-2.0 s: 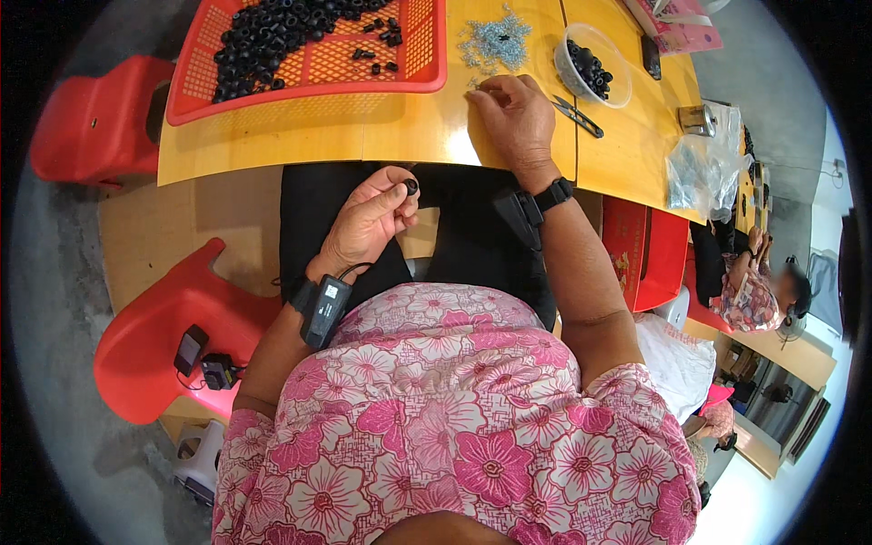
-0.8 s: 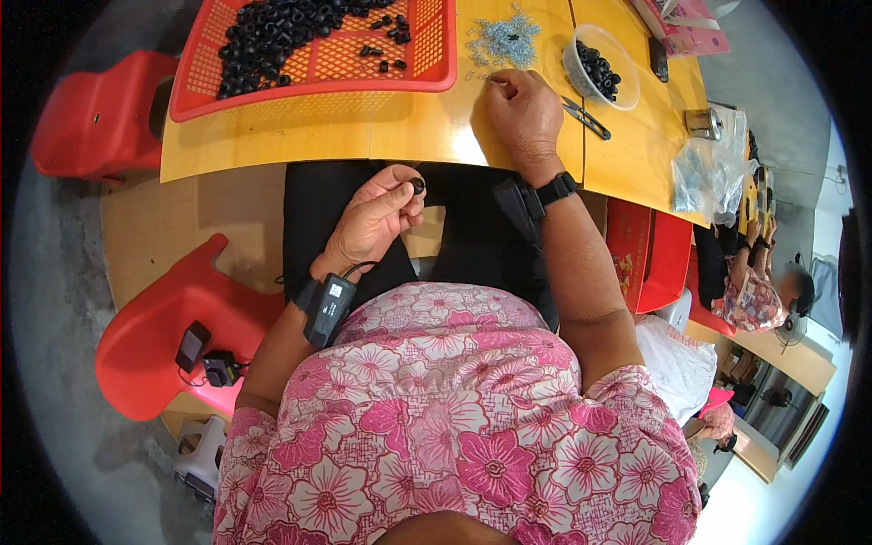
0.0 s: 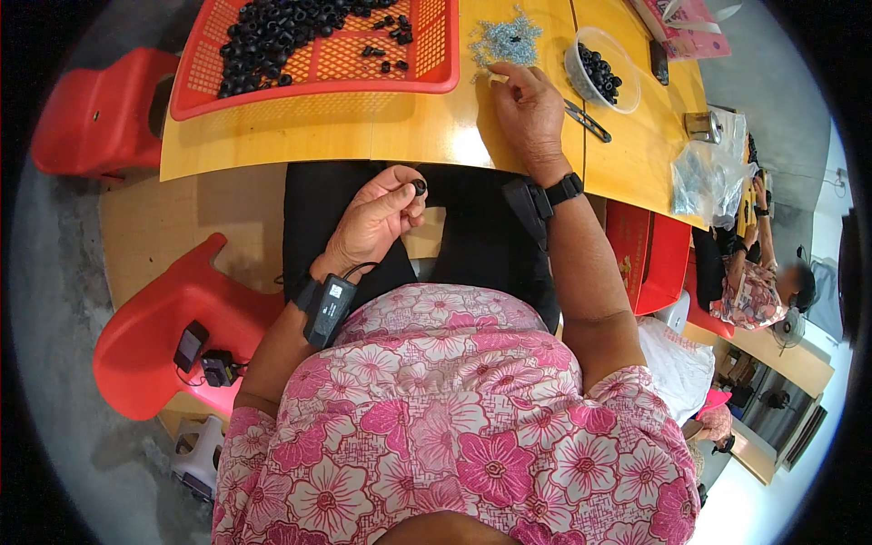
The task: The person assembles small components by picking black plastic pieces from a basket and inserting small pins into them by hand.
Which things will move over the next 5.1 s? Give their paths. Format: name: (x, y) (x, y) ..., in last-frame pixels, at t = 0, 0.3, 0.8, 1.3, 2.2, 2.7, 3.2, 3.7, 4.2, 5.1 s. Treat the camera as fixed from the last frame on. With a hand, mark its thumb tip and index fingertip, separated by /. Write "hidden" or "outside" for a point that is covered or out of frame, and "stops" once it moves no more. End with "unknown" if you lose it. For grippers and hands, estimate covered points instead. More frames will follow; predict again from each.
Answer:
right hand: (503, 84)/(499, 72) (502, 89)/(498, 76) (474, 82)/(471, 73) (470, 123)/(470, 116) (437, 182)/(434, 171) (433, 174)/(425, 158) (431, 177)/(423, 167) (439, 191)/(425, 183) (397, 31)/(386, 26) (386, 52)/(383, 41)

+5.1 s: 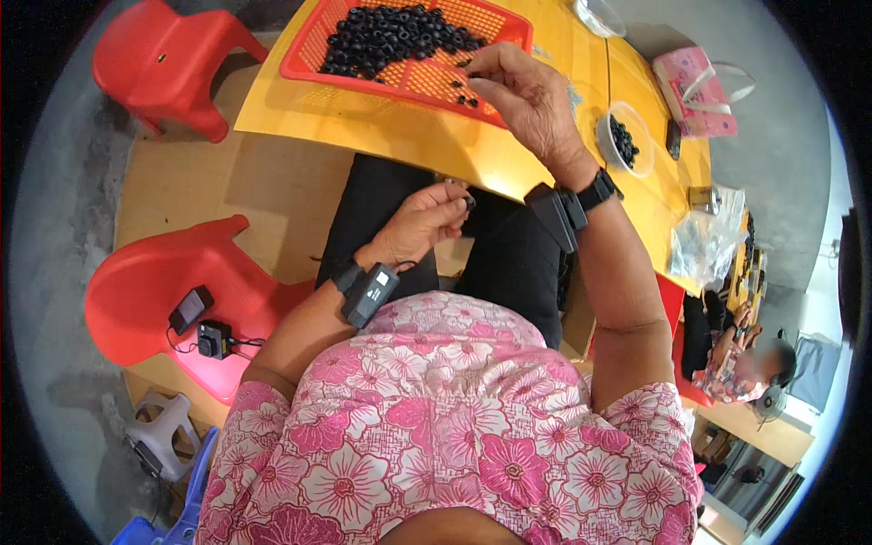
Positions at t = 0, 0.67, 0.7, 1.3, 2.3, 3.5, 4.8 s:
black plastic ring cap: (469, 202) (487, 236) (494, 241) (532, 265) (530, 261) (526, 250) (519, 249)
small metal pin: hidden (495, 239) (504, 247) (540, 268) hidden hidden hidden
small black plastic insert: (473, 75) (539, 249) (546, 252) (556, 276) (547, 265) (540, 267) (531, 252)
left hand: (460, 203)/(469, 201) (471, 239)/(488, 233) (479, 243)/(496, 236) (519, 272)/(533, 260) (514, 267)/(523, 255) (517, 261)/(520, 245) (512, 259)/(519, 247)
right hand: (475, 85)/(475, 76) (544, 260)/(544, 241) (550, 264)/(550, 244) (560, 286)/(564, 267) (553, 274)/(558, 258) (547, 273)/(554, 264) (538, 260)/(540, 245)

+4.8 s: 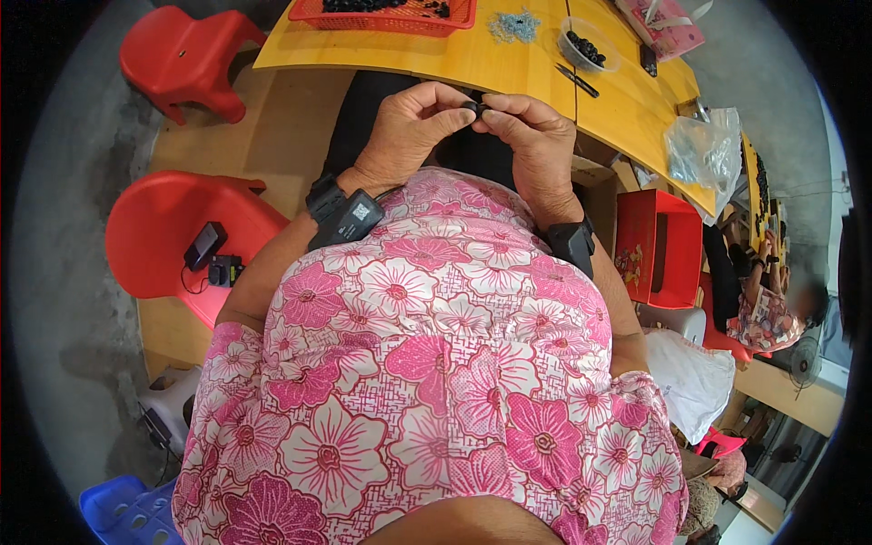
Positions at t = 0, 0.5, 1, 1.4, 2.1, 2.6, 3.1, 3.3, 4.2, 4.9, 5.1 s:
left hand: (466, 116)/(472, 108) (466, 114)/(467, 106) (466, 114)/(466, 105) (466, 114)/(468, 105) (464, 117)/(466, 105) (462, 116)/(464, 108) (463, 118)/(465, 109) (462, 119)/(464, 110) (454, 118)/(459, 112) stops
right hand: (491, 114)/(489, 100) (492, 111)/(486, 100) (490, 109)/(488, 97) (491, 112)/(490, 98) (487, 113)/(482, 98) (486, 117)/(480, 103) (486, 117)/(482, 104) (486, 119)/(479, 108) stops

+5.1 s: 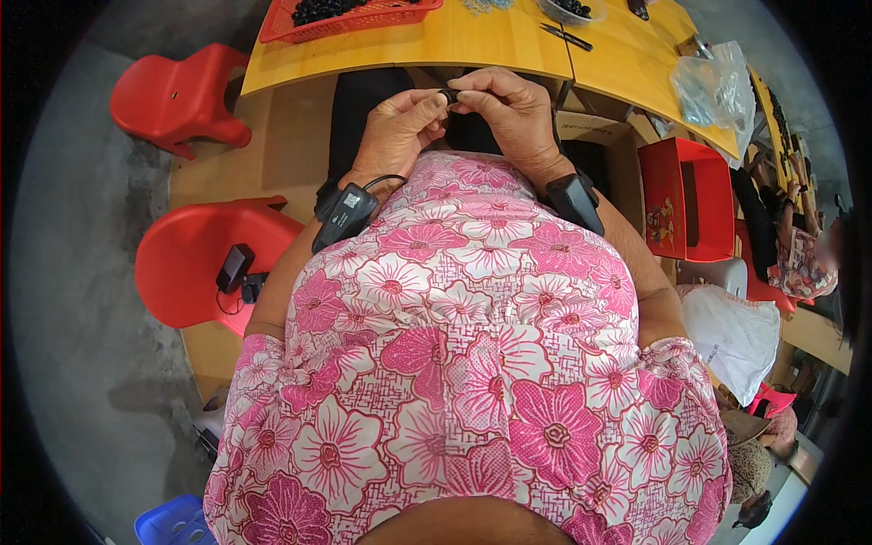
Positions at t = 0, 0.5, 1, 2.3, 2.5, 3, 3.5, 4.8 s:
left hand: (434, 99)/(442, 97) (440, 100)/(445, 97) (437, 101)/(444, 96) (435, 96)/(445, 94) (437, 99)/(446, 94) (439, 99)/(450, 94) (447, 105)/(450, 91) (451, 112)/(454, 102)

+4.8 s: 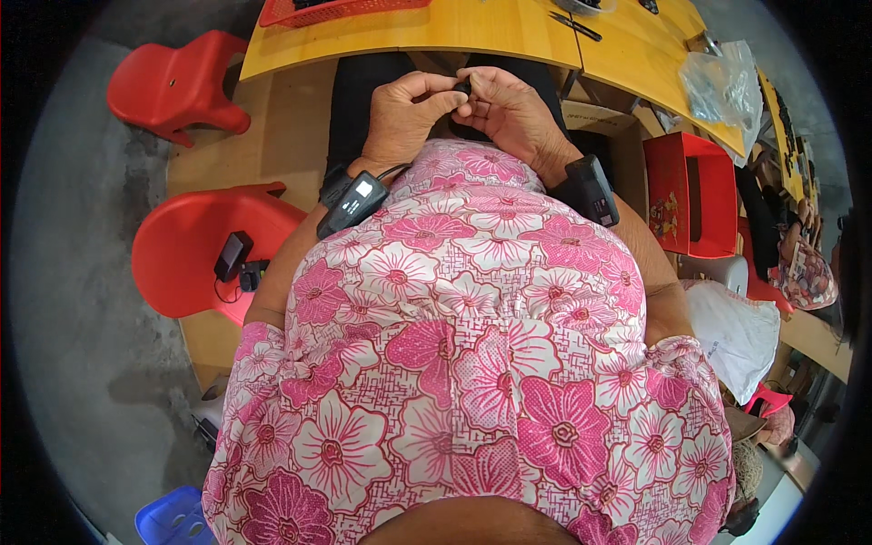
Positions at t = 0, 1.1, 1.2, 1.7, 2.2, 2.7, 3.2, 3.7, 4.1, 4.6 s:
left hand: (458, 98)/(460, 88) (454, 95)/(453, 84) (452, 95)/(451, 85) (450, 93)/(457, 83) (454, 90)/(462, 78) (460, 95)/(465, 76) (445, 96)/(451, 76) (434, 101)/(442, 93) (374, 68)/(391, 67) unknown
right hand: (480, 77)/(460, 76) (470, 74)/(459, 97) (470, 75)/(460, 97) (475, 77)/(461, 94) (469, 85)/(461, 100) (462, 94)/(454, 88) (526, 35)/(520, 36) outside (520, 121)/(512, 115) (508, 137)/(500, 129)

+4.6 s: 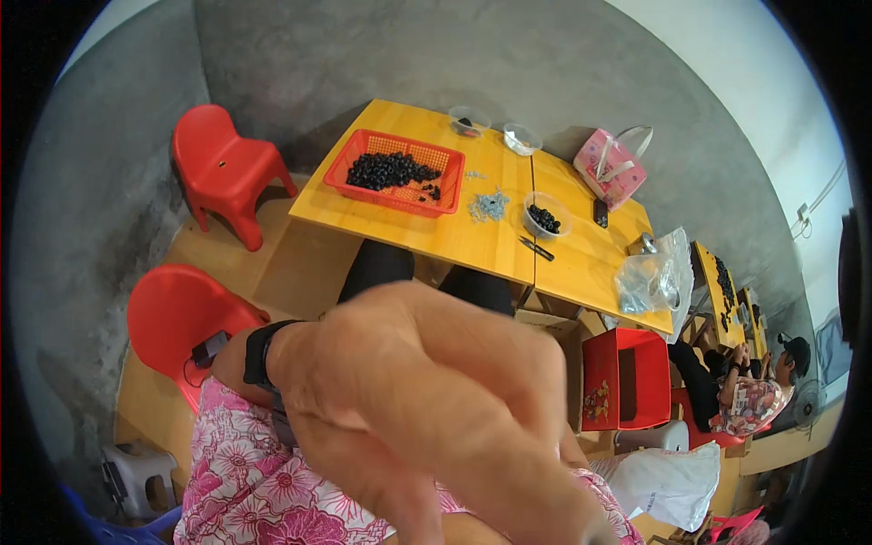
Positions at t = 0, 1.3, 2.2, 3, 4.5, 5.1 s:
left hand: (470, 529)/(521, 509) (431, 540)/(588, 536) (439, 541)/outside (450, 524)/outside (491, 514)/(560, 544) (479, 515)/outside

